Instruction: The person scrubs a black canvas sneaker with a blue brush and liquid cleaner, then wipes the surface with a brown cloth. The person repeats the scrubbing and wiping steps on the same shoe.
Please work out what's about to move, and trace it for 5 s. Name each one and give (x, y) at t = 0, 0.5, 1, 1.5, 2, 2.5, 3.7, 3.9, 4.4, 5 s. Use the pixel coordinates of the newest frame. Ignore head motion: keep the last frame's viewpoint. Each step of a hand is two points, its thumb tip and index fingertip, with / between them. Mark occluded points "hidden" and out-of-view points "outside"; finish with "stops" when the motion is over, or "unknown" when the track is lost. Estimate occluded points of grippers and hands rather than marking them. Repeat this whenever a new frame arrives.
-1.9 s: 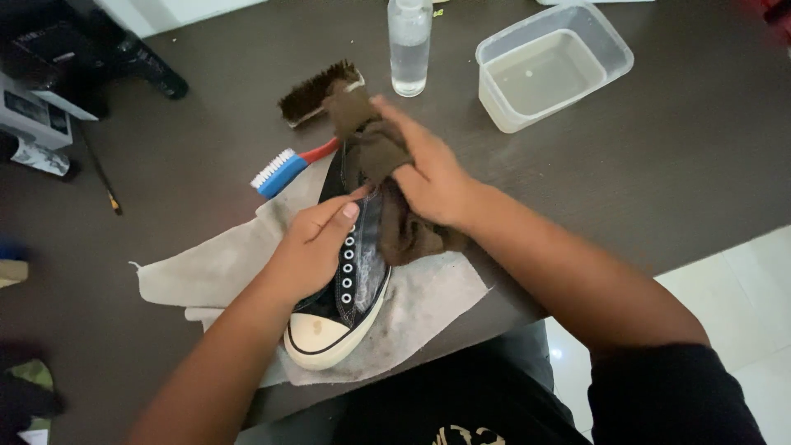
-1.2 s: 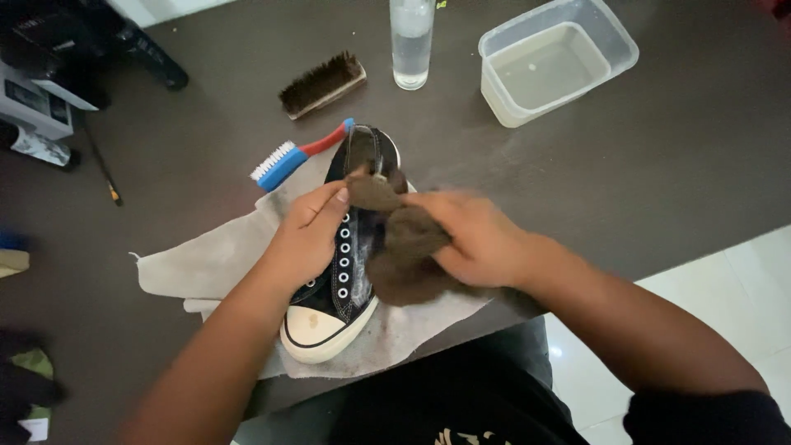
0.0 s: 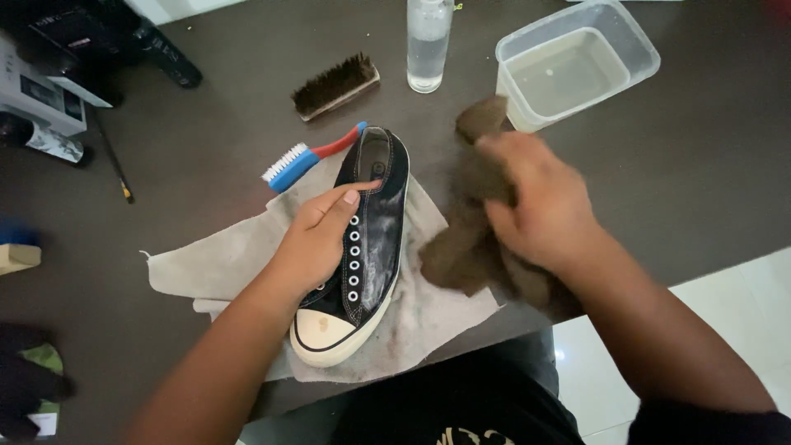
black canvas sneaker with white toe: (356, 251) (353, 247) (354, 248) (361, 231) (356, 244) (352, 249) (352, 262) (352, 256) (352, 262) (357, 248)
brown cloth: (480, 210) (486, 191) (384, 169) (352, 281) (486, 140) (376, 204) (381, 226) (355, 238) (382, 228) (364, 282)
left hand: (341, 196)/(371, 188) (345, 188)/(371, 183) (353, 190)/(377, 182) (347, 187)/(369, 191) (347, 188)/(374, 175) (358, 218)/(377, 169) (353, 205)/(370, 175) (351, 214)/(370, 177) (340, 205)/(362, 181) (350, 209)/(364, 175)
right hand: (496, 200)/(485, 146) (484, 199)/(485, 127) (401, 188)/(396, 129) (396, 316)/(342, 294) (502, 161)/(507, 103) (397, 241)/(364, 197) (403, 252)/(397, 193) (378, 274)/(352, 239) (418, 251)/(400, 201) (421, 299)/(391, 272)

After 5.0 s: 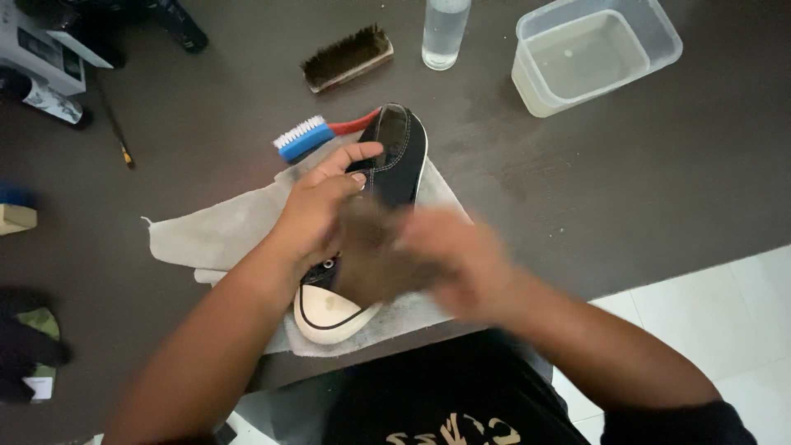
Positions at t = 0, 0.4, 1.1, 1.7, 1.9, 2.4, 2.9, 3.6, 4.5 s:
black canvas sneaker with white toe: (365, 225) (361, 229) (360, 231) (361, 228) (362, 232) (359, 227) (361, 226) (366, 225) (351, 214)
brown cloth: (377, 253) (395, 160) (407, 132) (433, 140) (394, 156) (426, 121) (374, 239) (470, 117) (489, 122)
left hand: (359, 185)/(374, 150) (359, 178)/(375, 146) (361, 182)/(377, 147) (362, 177)/(376, 144) (358, 180)/(368, 155) (356, 175)/(373, 141) (346, 164)/(380, 151) (381, 201)/(395, 191) (340, 149)/(367, 170)
right hand: (434, 273)/(405, 244) (410, 194)/(396, 171) (441, 165)/(426, 157) (493, 168)/(476, 116) (391, 218)/(366, 200) (466, 139)/(461, 109) (402, 301)/(371, 287) (493, 148)/(484, 74) (426, 190)/(406, 176)

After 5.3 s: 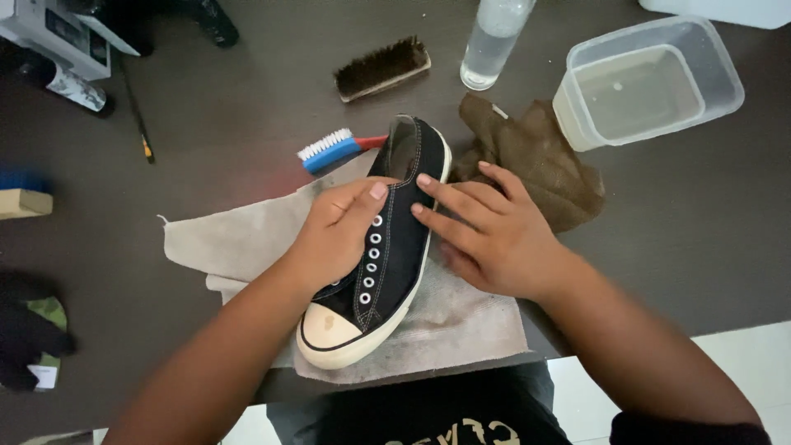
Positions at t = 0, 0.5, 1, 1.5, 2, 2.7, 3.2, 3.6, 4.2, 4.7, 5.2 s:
black canvas sneaker with white toe: (377, 245) (375, 244) (377, 256) (376, 253) (380, 252) (378, 244) (383, 253) (386, 257) (386, 258) (387, 262) (396, 245)
blue brush with red handle: (339, 148) (339, 148) (339, 148) (317, 147) (539, 146) (584, 227) (686, 82) (648, 89) (657, 70) (702, 51) (680, 56)
left hand: (381, 186)/(410, 190) (382, 184)/(372, 223) (393, 199)/(391, 241) (381, 211)/(382, 236) (381, 209)/(383, 232) (374, 205)/(378, 220) (390, 205)/(373, 228) (397, 209)/(389, 233) stops
right hand: (436, 241)/(417, 213) (434, 244)/(420, 221) (406, 142)/(388, 115) (355, 120)/(369, 127) (563, 194)/(558, 172) (601, 254)/(609, 227) (689, 112)/(719, 88) (660, 101)/(678, 93) (682, 85)/(685, 81) (715, 79)/(695, 86) (705, 86)/(679, 95)

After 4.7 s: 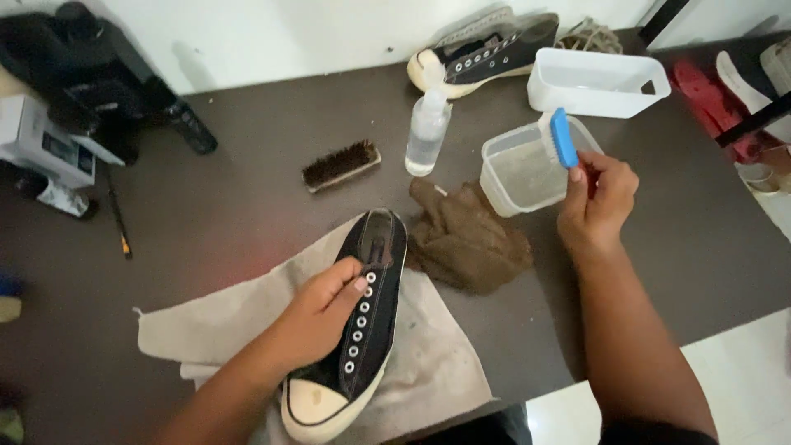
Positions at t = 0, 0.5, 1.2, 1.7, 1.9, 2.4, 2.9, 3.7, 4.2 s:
black canvas sneaker with white toe: (353, 329) (361, 313) stops
blue brush with red handle: (565, 147) (557, 148) (553, 147) (551, 148) (551, 147) (551, 147) (555, 147) (553, 147) (547, 154)
right hand: (577, 166)/(570, 169) (575, 169)/(562, 174) (560, 174)/(568, 173) (557, 173)/(565, 172) (557, 174)/(566, 172) (557, 177)/(565, 172) (561, 174)/(576, 144) (561, 173)/(554, 158) (550, 178)/(556, 156)

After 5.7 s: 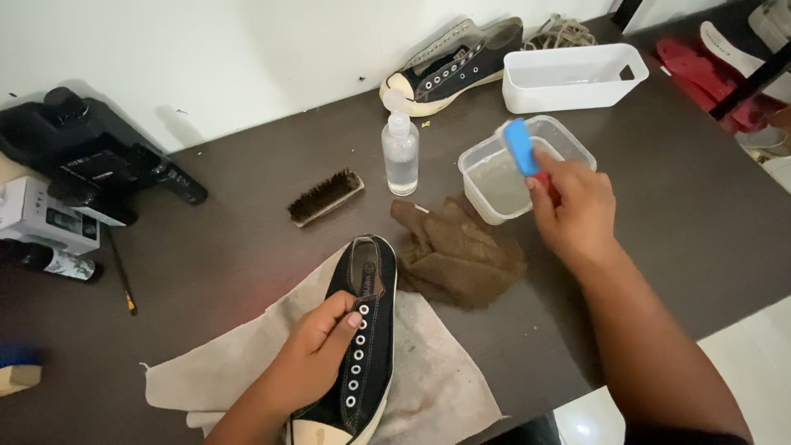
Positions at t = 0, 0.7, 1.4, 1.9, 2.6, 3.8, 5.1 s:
black canvas sneaker with white toe: (352, 346) (352, 348) (351, 351) (340, 360) (331, 360) (343, 345) (340, 349)
blue brush with red handle: (523, 156) (523, 161) (525, 161) (424, 292) (379, 351) (373, 341) (370, 345)
left hand: (357, 314)/(352, 336) (356, 315)/(355, 334) (355, 314)/(351, 338) (348, 310)/(350, 335) (351, 317)/(349, 355) (345, 309)/(351, 346) (350, 307)/(363, 339)
right hand: (536, 180)/(535, 154) (532, 180)/(538, 155) (542, 181)/(542, 159) (437, 295)/(444, 273) (383, 309)/(407, 314) (368, 293)/(395, 302) (366, 298)/(396, 310)

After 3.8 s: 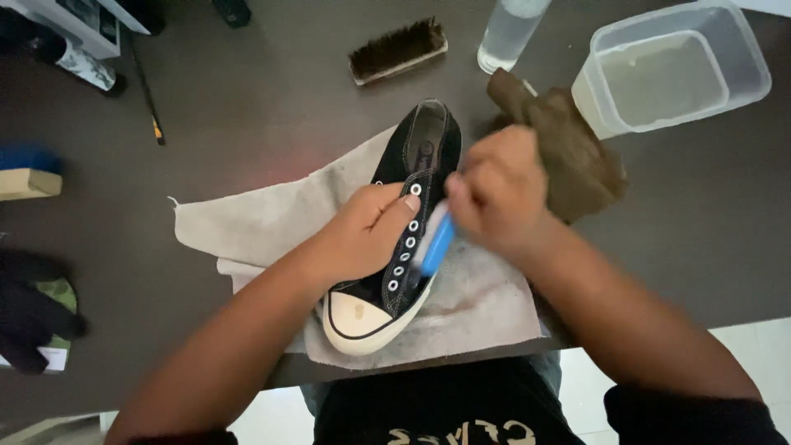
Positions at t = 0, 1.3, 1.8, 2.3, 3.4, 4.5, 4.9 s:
blue brush with red handle: (438, 235) (432, 239) (415, 271) (407, 285) (400, 292) (416, 282) (433, 240)
left hand: (407, 193)/(407, 234) (413, 191)/(420, 231) (419, 196)/(428, 231) (428, 196)/(420, 237) (421, 250)/(424, 233) (415, 185)/(431, 223) (408, 180)/(417, 224)
right hand: (446, 179)/(471, 197) (443, 185)/(470, 206) (427, 208)/(454, 230) (403, 256)/(425, 256) (389, 261)/(403, 264) (414, 224)/(435, 248) (448, 177)/(470, 203)

